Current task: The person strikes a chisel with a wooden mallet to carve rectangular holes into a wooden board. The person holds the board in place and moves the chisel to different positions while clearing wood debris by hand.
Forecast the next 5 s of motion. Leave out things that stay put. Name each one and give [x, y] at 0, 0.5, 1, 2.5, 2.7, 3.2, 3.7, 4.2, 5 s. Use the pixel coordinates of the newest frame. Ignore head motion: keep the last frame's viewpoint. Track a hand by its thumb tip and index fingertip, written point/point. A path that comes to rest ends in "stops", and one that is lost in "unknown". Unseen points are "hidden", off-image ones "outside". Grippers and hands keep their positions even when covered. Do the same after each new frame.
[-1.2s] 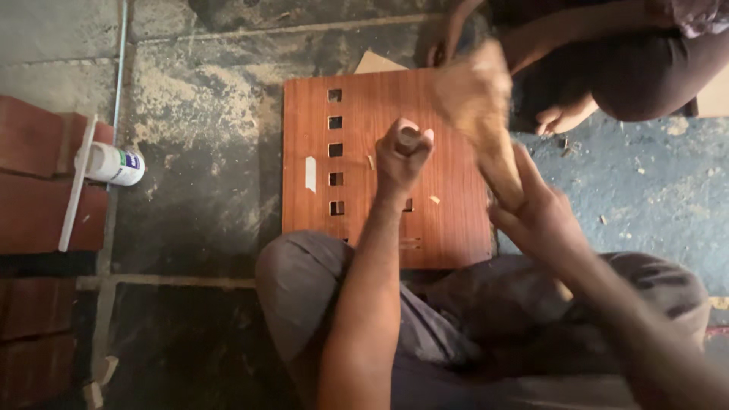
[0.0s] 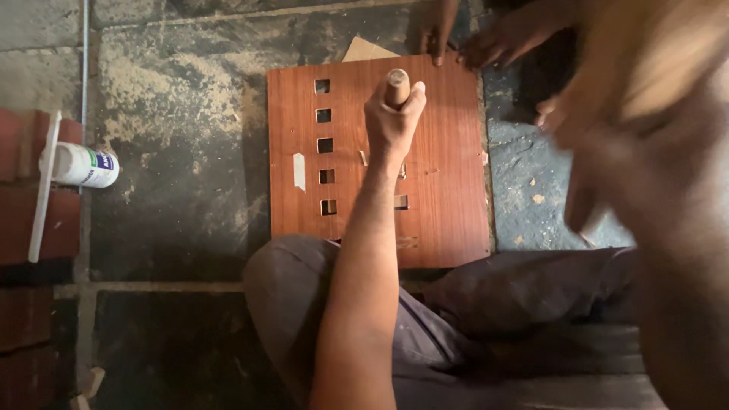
wooden mallet: [638, 80] [461, 86] [526, 112] [504, 100] [508, 96] [440, 106] [527, 141] [556, 155] [605, 168]
wooden-handled chisel: [395, 91] [404, 91] [394, 83] [393, 95] [395, 98] [399, 97] [403, 96] [416, 88] [463, 130]
left hand: [420, 84]/[410, 92] [428, 90]/[415, 104] [418, 75]/[408, 88] [415, 87]/[405, 98] [417, 90]/[408, 100] [430, 96]/[414, 88] [426, 90]/[413, 105] [447, 94]/[424, 90] [484, 146]/[471, 139]
right hand: [573, 126]/[602, 101] [492, 153]/[497, 71] [524, 189]/[557, 107] [501, 174]/[538, 86] [502, 169]/[542, 78] [479, 141]/[471, 74] [513, 216]/[555, 143] [527, 229]/[559, 163] [558, 240]/[577, 222]

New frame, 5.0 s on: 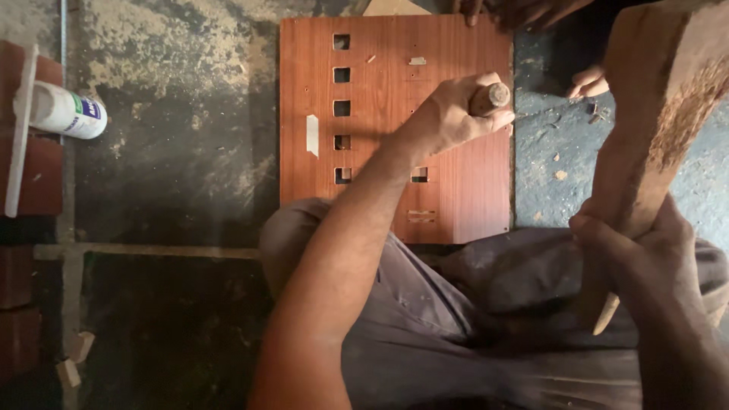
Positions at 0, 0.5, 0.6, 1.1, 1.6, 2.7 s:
wooden mallet: [644, 148] [692, 175] [652, 253] [548, 134] [562, 147] [635, 82]
wooden-handled chisel: [487, 100] [472, 76] [487, 94] [464, 81] [468, 82] [410, 76]
left hand: [510, 119]/[495, 111] [492, 97]/[479, 99] [499, 109]/[490, 108] [488, 98]/[478, 95] [484, 96]/[470, 95] [438, 84]/[418, 92]
right hand: [582, 223]/[603, 206] [609, 216]/[652, 177] [621, 195]/[690, 142] [530, 205]/[593, 127] [537, 223]/[595, 152] [552, 158]/[603, 98]

